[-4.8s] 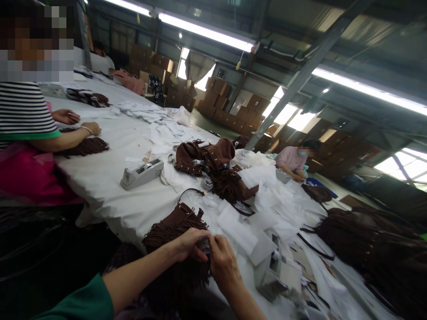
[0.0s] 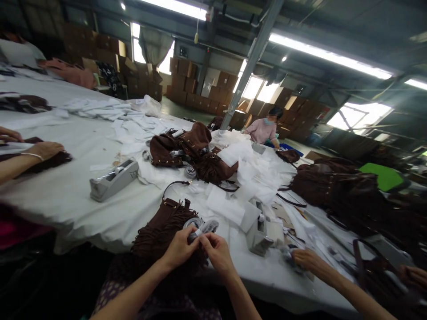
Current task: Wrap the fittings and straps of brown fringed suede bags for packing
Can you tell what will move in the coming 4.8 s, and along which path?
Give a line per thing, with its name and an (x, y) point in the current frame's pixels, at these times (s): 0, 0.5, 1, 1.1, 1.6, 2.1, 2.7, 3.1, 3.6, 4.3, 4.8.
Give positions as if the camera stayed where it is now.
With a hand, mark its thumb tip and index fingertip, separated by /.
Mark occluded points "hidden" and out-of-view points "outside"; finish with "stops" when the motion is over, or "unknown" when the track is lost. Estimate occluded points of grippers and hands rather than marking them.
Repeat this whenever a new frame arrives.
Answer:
brown fringed suede bag: (167, 233) (167, 233) (167, 233) (167, 233) (167, 233) (167, 233) (167, 233) (167, 233) (190, 218) (177, 236) (175, 240)
coiled strap wrapped in white paper: (202, 229) (200, 229) (200, 230) (200, 231) (205, 229) (200, 244) (202, 244) (202, 237) stops
thin brown strap with gold buckle: (173, 183) (173, 183) (173, 183) (173, 183) (173, 183) (173, 183) (173, 183) (178, 179) (177, 163) (187, 214) (177, 213)
white wrapping paper strip: hidden hidden hidden hidden hidden hidden hidden (222, 195) (221, 200) (210, 204) (211, 214)
left hand: (200, 237)/(200, 236) (197, 241)/(200, 239) (199, 243)/(202, 241) (202, 241)/(203, 241) (199, 220)/(199, 229) (198, 228)/(202, 241) (175, 186)/(167, 179) (178, 180)/(174, 181) (183, 144)/(181, 137) (193, 216)/(193, 213) (188, 210)/(188, 208)
right hand: (200, 235)/(199, 243) (199, 234)/(203, 247) (204, 235)/(205, 239) (205, 233)/(204, 238) (203, 229)/(208, 235) (200, 236)/(198, 229) (208, 229)/(204, 224) (220, 203)/(218, 199) (226, 201)/(223, 206) (215, 200)/(214, 203) (226, 209)/(226, 214)

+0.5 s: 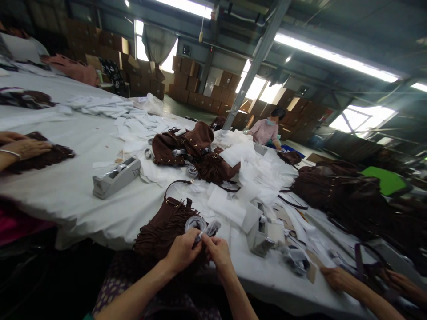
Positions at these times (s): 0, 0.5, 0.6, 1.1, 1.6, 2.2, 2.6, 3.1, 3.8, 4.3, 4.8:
brown fringed suede bag: (165, 231) (165, 231) (165, 231) (165, 231) (165, 231) (165, 231) (165, 231) (194, 218) (180, 235) (178, 240) (175, 238)
coiled strap wrapped in white paper: (202, 228) (202, 230) (202, 231) (207, 228) (202, 243) (204, 243) (204, 236) stops
thin brown strap with gold buckle: (175, 182) (175, 182) (175, 182) (175, 182) (175, 182) (175, 182) (180, 179) (179, 163) (189, 214) (180, 213) (189, 225)
white wrapping paper strip: hidden hidden hidden hidden hidden hidden (224, 195) (223, 200) (212, 204) (213, 214) (202, 221)
left hand: (200, 241)/(203, 239) (202, 242)/(204, 241) (205, 241)/(206, 241) (202, 220)/(202, 229) (200, 228)/(204, 241) (177, 185)/(169, 178) (181, 180)/(177, 180) (187, 144)/(185, 136) (196, 215)/(196, 212) (191, 210)/(191, 207) (200, 233)/(198, 231)
right hand: (202, 234)/(205, 247) (207, 235)/(207, 238) (208, 233)/(206, 238) (206, 229)/(210, 235) (203, 236)/(200, 229) (210, 228)/(206, 224) (222, 203)/(220, 200) (229, 202)/(225, 207) (218, 200)/(216, 203) (228, 209)/(229, 215) (205, 212)/(207, 215)

